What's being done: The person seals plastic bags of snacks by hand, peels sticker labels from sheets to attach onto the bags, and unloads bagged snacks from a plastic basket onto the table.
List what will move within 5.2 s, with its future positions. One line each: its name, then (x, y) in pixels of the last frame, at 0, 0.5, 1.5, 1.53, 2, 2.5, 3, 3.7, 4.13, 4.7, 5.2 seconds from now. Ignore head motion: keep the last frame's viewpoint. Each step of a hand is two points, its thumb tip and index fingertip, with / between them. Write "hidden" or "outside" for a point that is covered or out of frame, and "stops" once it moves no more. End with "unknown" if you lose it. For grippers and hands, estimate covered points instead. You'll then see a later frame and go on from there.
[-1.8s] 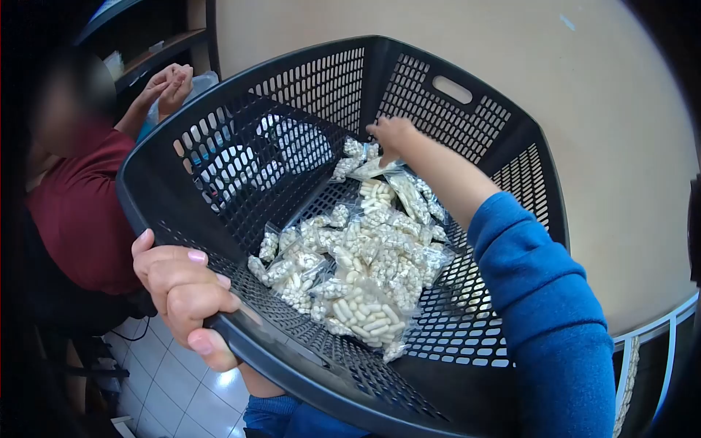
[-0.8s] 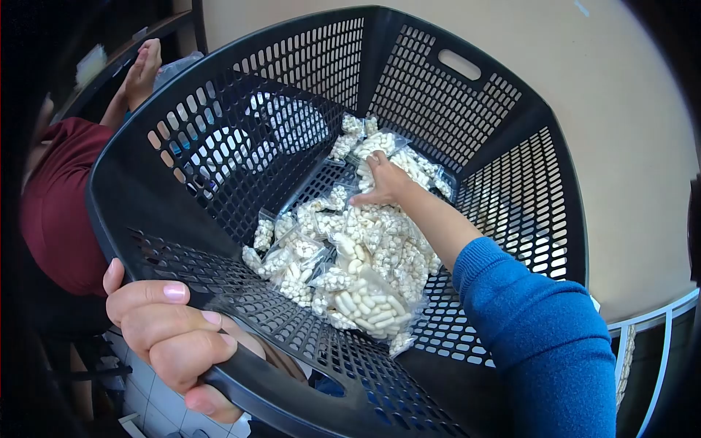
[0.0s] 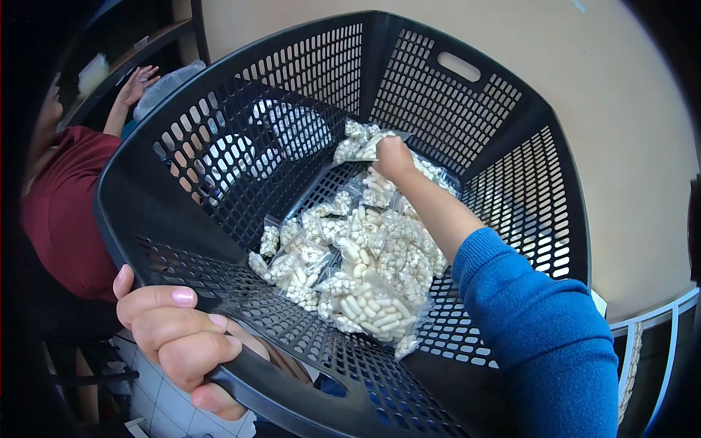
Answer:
black plastic laundry basket: (345, 228) (345, 228) (344, 228) (344, 229) (342, 229) (343, 231) (343, 231) (366, 220) (364, 183) (351, 184) (359, 195)
clear zip bag of white snack sticks: hidden hidden hidden hidden (381, 183) (376, 189) (382, 168) (646, 126) (529, 233) (529, 229) (561, 305)
clear bags of white snack sticks: hidden hidden hidden hidden (392, 151) (375, 154) (373, 146) (627, 108) (508, 244) (484, 210) (484, 210)
right hand: (383, 162)/(382, 157) (361, 203)/(392, 156) (375, 160)/(398, 162) (374, 158)/(395, 158) (403, 167)/(408, 174) (385, 168)/(389, 172) (388, 144)/(383, 148) (651, 102)/(636, 102) (544, 225)/(534, 225) (540, 237)/(533, 243) (585, 292)/(575, 296)

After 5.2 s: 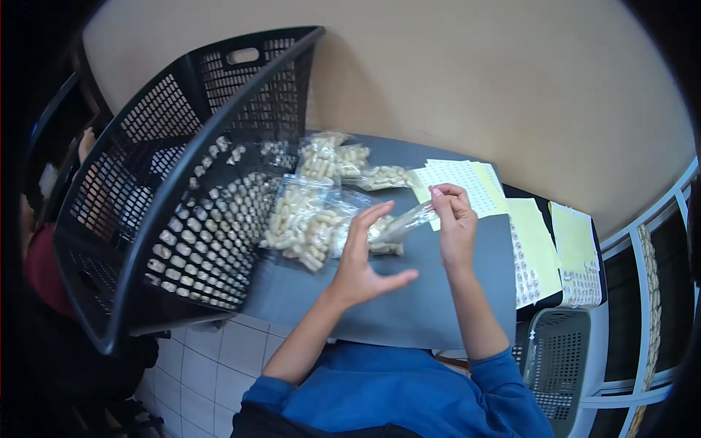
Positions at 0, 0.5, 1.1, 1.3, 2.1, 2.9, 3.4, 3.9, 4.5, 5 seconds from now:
clear zip bag of white snack sticks: (401, 224) (444, 244) (445, 248) (445, 249) (449, 248) (450, 249) (450, 249) (450, 250) (450, 246) (457, 239)
left hand: (414, 267)/(386, 211) (433, 214)/(433, 216) (442, 223)/(440, 220) (441, 224)/(439, 221) (443, 224)/(432, 204) (447, 225)/(434, 208) (446, 225)/(434, 207) (446, 226)/(432, 202) (444, 223)/(429, 200) (434, 214)/(436, 214)
right hand: (440, 192)/(428, 204) (455, 217)/(454, 214) (448, 226)/(448, 224) (447, 226)/(447, 223) (452, 226)/(452, 224) (454, 225)/(453, 225) (456, 226)/(455, 225) (451, 226)/(452, 225) (459, 223)/(458, 224) (472, 220)/(469, 221)

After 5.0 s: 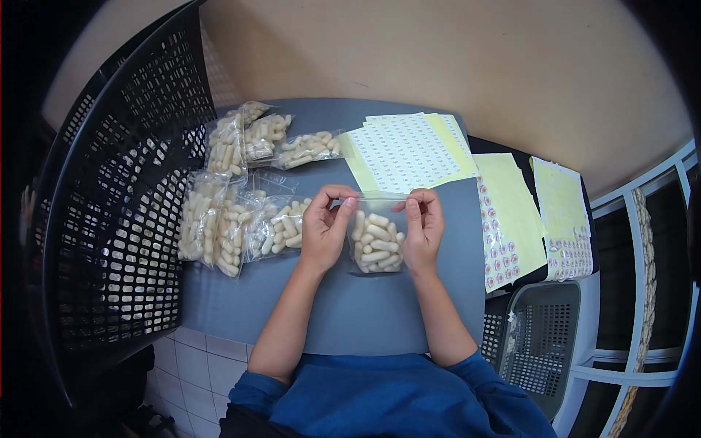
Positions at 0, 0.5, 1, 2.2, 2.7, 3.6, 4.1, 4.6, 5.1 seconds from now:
clear zip bag of white snack sticks: (378, 238) (376, 249) (377, 254) (361, 309) stops
yellow sheet of small white labels: (399, 158) (399, 158) (399, 158) (403, 166) (385, 208) (413, 240) (412, 239) (416, 237) (395, 184)
left hand: (351, 200)/(355, 198) (361, 210)/(361, 208) (367, 215)/(366, 208) (369, 213)/(360, 201) (354, 202)/(347, 183) (383, 225)/(383, 202) (384, 228)/(386, 203) (385, 227)/(383, 202) (369, 221)/(331, 169)
right hand: (410, 200)/(407, 202) (387, 214)/(391, 204) (381, 216)/(381, 213) (386, 209)/(394, 190) (368, 255)/(375, 239) (389, 207)/(395, 189) (392, 204)/(397, 191) (400, 206)/(409, 193) (379, 228)/(416, 172)

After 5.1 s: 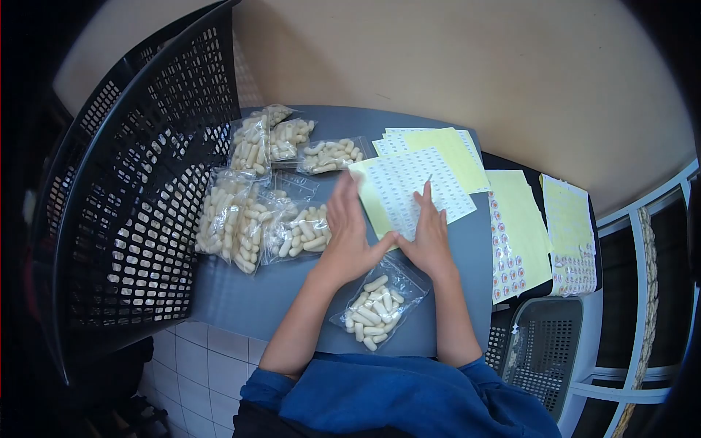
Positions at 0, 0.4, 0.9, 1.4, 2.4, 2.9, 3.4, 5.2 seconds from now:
clear zip bag of white snack sticks: (377, 308) (377, 304) (398, 244) (403, 247) (390, 236) (403, 233) (413, 239) (416, 238)
small white label sticker: (429, 178) (421, 191) (388, 216) (387, 220) (365, 207) (375, 200) hidden hidden
left hand: (389, 226)/(357, 174) (394, 278)/(387, 262) (383, 214)/(393, 203) (383, 222)/(400, 202) (369, 205)/(382, 191) (383, 207)/(386, 192) (402, 223)/(406, 216) (405, 225)/(410, 217)
right hand: (396, 234)/(434, 184) (422, 205)/(428, 196) (398, 219)/(399, 219) (394, 221)/(398, 224) (404, 215)/(413, 201) (412, 211)/(420, 202) (535, 243)/(537, 239) (519, 260)/(526, 259)

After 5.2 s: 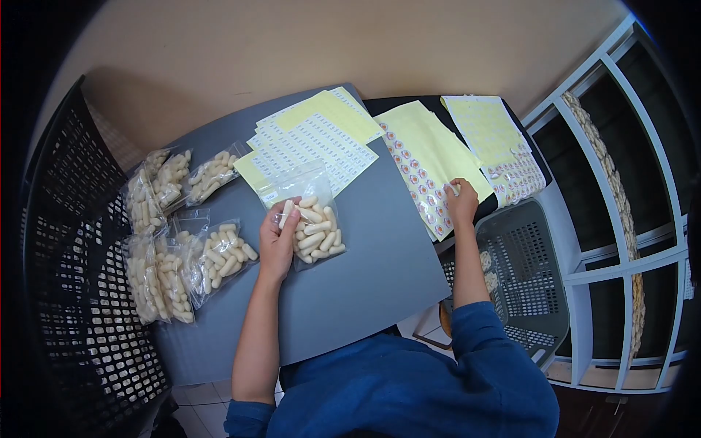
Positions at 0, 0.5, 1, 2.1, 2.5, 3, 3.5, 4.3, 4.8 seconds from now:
clear zip bag of white snack sticks: (311, 219) (311, 220) (312, 220) (311, 219) (311, 219) (310, 219) (310, 220) (307, 218) (271, 201)
round pink logo sticker: hidden hidden hidden hidden hidden hidden hidden (463, 180) (286, 204)
left hand: (295, 210)/(300, 200) (296, 212)/(299, 201) (296, 211)/(301, 201) (296, 211)/(299, 202) (296, 209)/(300, 201) (295, 210)/(301, 201) (296, 210)/(301, 200) (289, 209)/(297, 198) (251, 209)/(261, 190)
right hand: (448, 189)/(454, 184) (451, 188)/(455, 184) (450, 190)/(455, 182) (450, 188)/(452, 188) (450, 188)/(452, 193) (449, 193)/(448, 194) (450, 196)/(445, 195) (456, 168)/(452, 170) (302, 193)/(290, 199)

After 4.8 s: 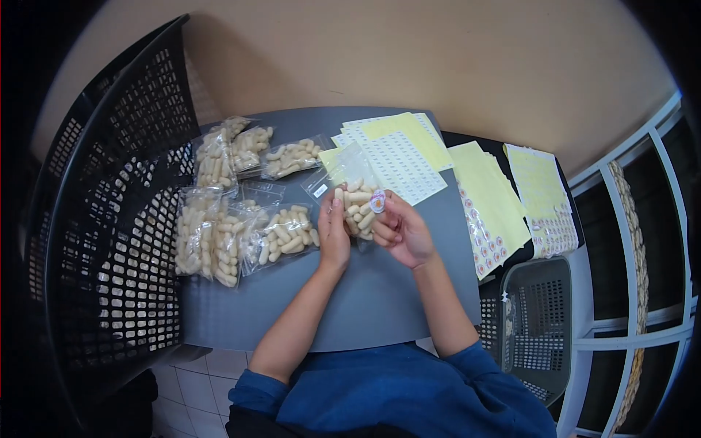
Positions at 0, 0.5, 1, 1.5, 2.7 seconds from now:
round pink logo sticker: (378, 203) (362, 206) (363, 202) (364, 204) (364, 208)
left hand: (335, 199)/(346, 185) (337, 203)/(337, 185) (342, 207)/(337, 187) (341, 206)/(337, 187) (357, 203)/(346, 189)
right hand: (395, 197)/(383, 199) (375, 204)/(365, 207) (374, 201)/(367, 205) (370, 203)/(372, 205) (370, 213)/(388, 186)

